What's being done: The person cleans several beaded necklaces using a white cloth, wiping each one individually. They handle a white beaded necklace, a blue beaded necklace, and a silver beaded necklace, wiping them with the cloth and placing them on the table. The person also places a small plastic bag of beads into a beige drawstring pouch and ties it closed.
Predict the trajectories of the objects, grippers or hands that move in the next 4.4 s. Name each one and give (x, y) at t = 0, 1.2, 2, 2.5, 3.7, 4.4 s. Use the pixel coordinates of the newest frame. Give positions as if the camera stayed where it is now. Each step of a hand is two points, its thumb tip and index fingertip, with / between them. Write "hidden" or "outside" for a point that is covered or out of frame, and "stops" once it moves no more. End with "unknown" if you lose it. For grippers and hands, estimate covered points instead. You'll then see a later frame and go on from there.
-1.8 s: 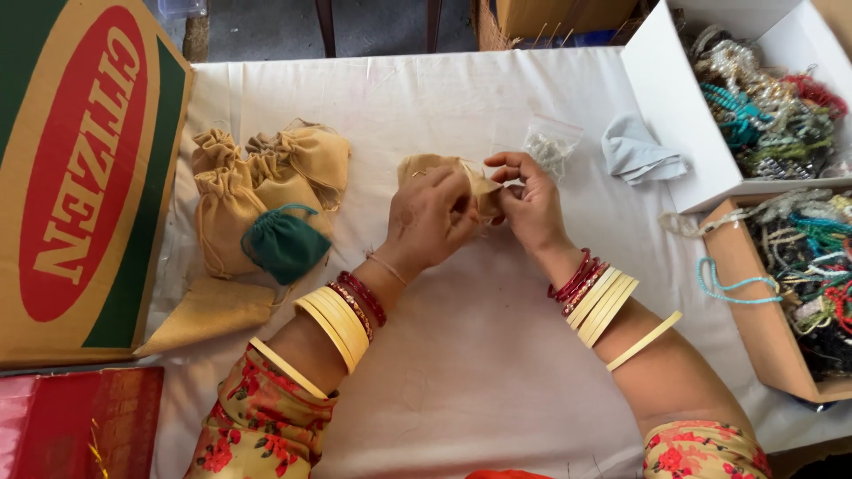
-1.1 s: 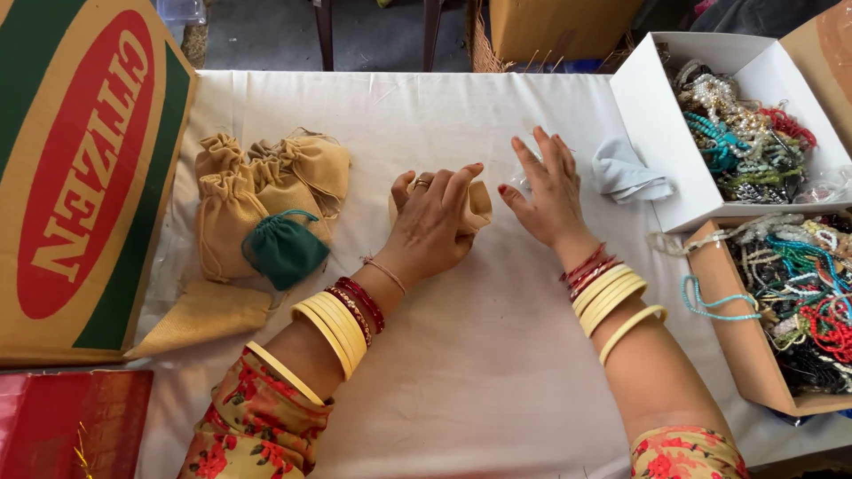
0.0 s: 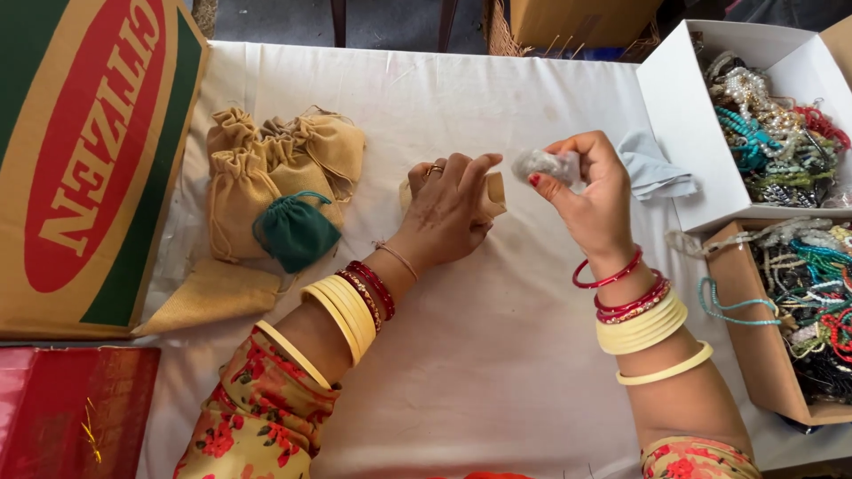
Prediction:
beige drawstring pouch: (482, 196) (496, 188) (512, 227) (498, 221) (507, 202) (508, 205)
left hand: (483, 223)/(497, 158) (504, 219)/(484, 137) (526, 227)/(528, 175) (514, 226)/(525, 192) (495, 182)/(498, 172) (452, 146)/(457, 149)
right hand: (531, 173)/(557, 159) (530, 176)/(544, 149) (534, 178)/(550, 168) (506, 221)/(520, 189) (540, 196)/(546, 183) (622, 207)/(600, 205)

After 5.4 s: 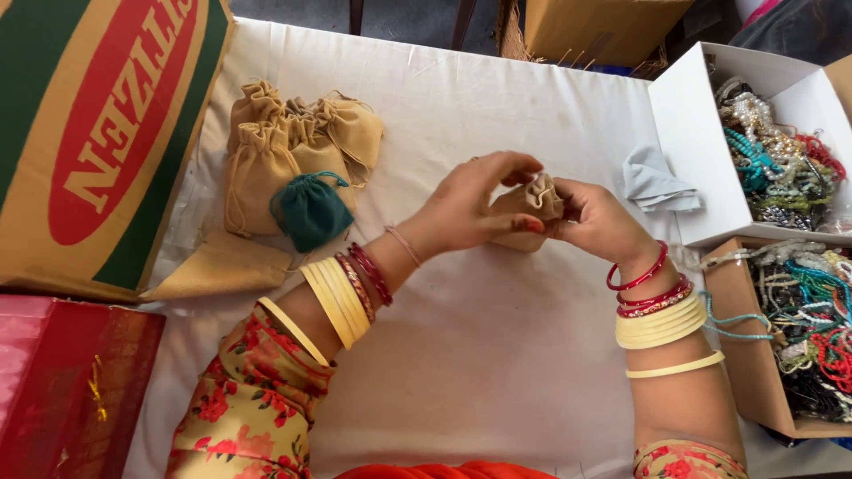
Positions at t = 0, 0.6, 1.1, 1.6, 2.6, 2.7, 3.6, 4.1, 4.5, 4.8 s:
beige drawstring pouch: (524, 216) (354, 47) (314, 49) (327, 82) (294, 83) stops
beige drawstring pouch: hidden hidden hidden hidden hidden hidden (506, 239) (601, 335) (610, 332) (610, 332)
blue beaded necklace: hidden hidden hidden hidden hidden hidden outside (850, 271) (832, 267) (820, 265)
left hand: (531, 219)/(534, 168) (347, 34)/outside (331, 39)/(304, 47) (313, 71)/(297, 44) outside outside (500, 196)/(496, 203) (472, 176)/(475, 188) (482, 172)/(479, 189) (486, 186)/(481, 200)
right hand: (536, 228)/(523, 191) (544, 203)/(524, 178) (537, 206)/(523, 180) (535, 209)/(522, 183) (532, 193)/(520, 177) (530, 195)/(517, 179) (557, 231)/(507, 180) (622, 300)/(608, 303) (790, 279)/(797, 258) (817, 278)/(834, 262)

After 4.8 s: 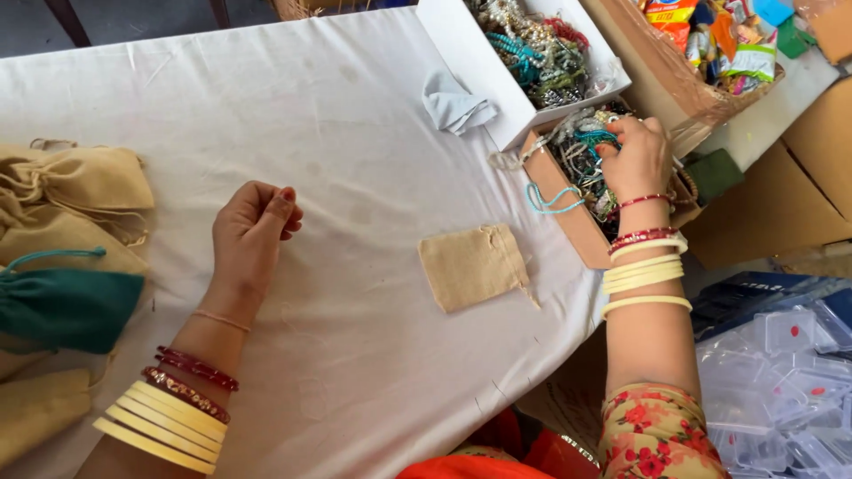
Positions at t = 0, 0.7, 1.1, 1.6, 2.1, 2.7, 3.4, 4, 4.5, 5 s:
blue beaded necklace: (598, 137) (505, 199) (226, 241) (190, 250) (185, 277) (187, 265) (205, 280) (391, 221) (366, 220) (344, 219)
white cloth: (455, 104) (455, 104) (455, 104) (414, 129) (322, 270) (341, 261) (346, 284) (375, 158) (318, 213) (361, 170)
left hand: (288, 188)/(291, 205) (300, 198)/(308, 212) (269, 196)/(297, 206) (293, 203)/(310, 207) (317, 221)/(337, 246) (322, 209)/(342, 224) (356, 247)/(345, 237) (378, 287)/(408, 271) (361, 248)/(330, 232) (362, 257)/(346, 270)
right hand: (602, 145)/(608, 126) (566, 126)/(574, 111) (400, 135)/(398, 124) (413, 147)/(416, 127) (355, 241)/(296, 210) (344, 211)/(329, 218) (343, 242)/(307, 192) (384, 146)/(376, 134) (332, 222)/(317, 211) (391, 161)/(360, 144)

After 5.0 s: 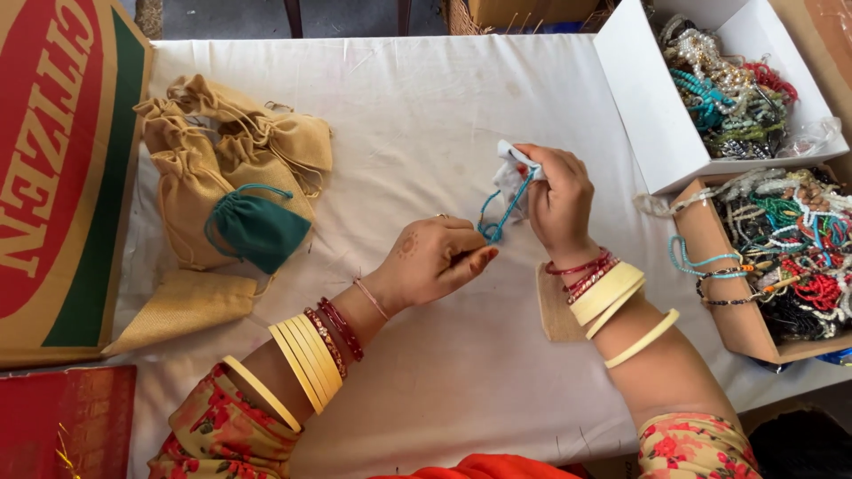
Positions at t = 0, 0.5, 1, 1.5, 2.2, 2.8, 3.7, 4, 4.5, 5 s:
blue beaded necklace: (503, 213) (487, 244) (474, 269) (473, 248) (476, 240) (472, 253) (496, 230) (468, 244) (500, 228) (499, 230)
white cloth: (514, 173) (481, 193) (465, 203) (471, 202) (459, 206) (458, 207) (490, 183) (462, 202) (506, 179) (492, 180)
left hand: (492, 254)/(471, 261) (492, 251)/(488, 254) (489, 251)/(472, 236) (493, 254)/(470, 243) (485, 250)/(472, 235) (486, 258)/(461, 245) (496, 276)/(488, 271) (492, 275)/(468, 252) (493, 293)/(483, 272) (492, 291)/(473, 288)
right hand: (543, 172)/(520, 149) (488, 196)/(479, 181) (471, 218)/(464, 199) (503, 198)/(480, 187) (489, 205)/(463, 198) (481, 212)/(462, 202) (521, 182)/(493, 171) (498, 196)/(473, 187) (537, 177)/(517, 154) (519, 182)/(494, 165)

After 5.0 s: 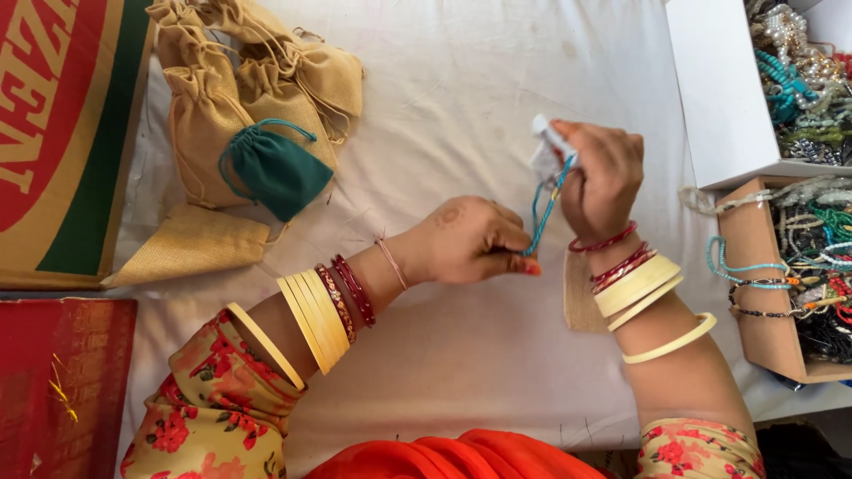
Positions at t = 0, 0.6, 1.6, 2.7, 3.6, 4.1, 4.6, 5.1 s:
blue beaded necklace: (547, 205) (541, 209) (512, 246) (514, 241) (487, 129) (471, 134) (511, 157) (512, 195)
white cloth: (550, 148) (537, 163) (514, 177) (531, 174) (589, 145) (673, 160) stops
left hand: (531, 269)/(509, 263) (538, 255)/(518, 245) (521, 234)/(503, 224) (541, 246)/(511, 215) (403, 89)/(430, 113) (418, 97)/(450, 110) (504, 169)/(513, 178) (509, 179)/(506, 178)
right hand: (576, 155)/(553, 132) (551, 167)/(538, 151) (515, 188)/(507, 179) (538, 173)/(525, 167) (587, 134)/(580, 110) (671, 125)/(694, 104) (534, 187)/(512, 174) (530, 187)/(531, 188)

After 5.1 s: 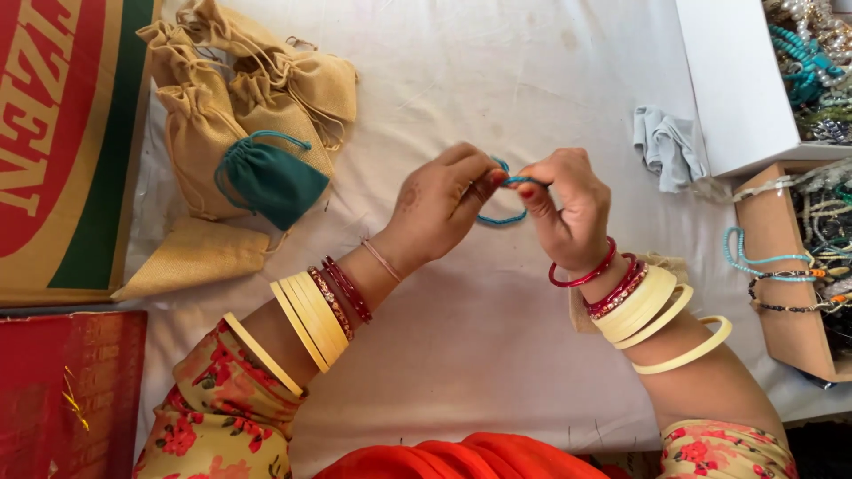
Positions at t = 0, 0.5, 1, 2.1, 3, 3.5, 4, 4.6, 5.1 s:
blue beaded necklace: (503, 193) (475, 179) (485, 138) (495, 167) (482, 185) (477, 185) (511, 178) (517, 170) (564, 121)
left hand: (500, 177)/(498, 175) (468, 153)/(485, 140) (471, 155)/(495, 134) (485, 185)/(495, 165) (502, 188)/(480, 197) (500, 185)/(476, 187) (507, 197)/(500, 169) (499, 185)/(488, 149) (491, 180)/(481, 149)
right hand: (518, 184)/(522, 185) (477, 207)/(493, 204) (488, 198)/(489, 191) (507, 187)/(505, 182) (484, 207)/(498, 184) (487, 195)/(492, 165) (519, 183)/(518, 155) (525, 168)/(512, 155) (570, 110)/(562, 98)

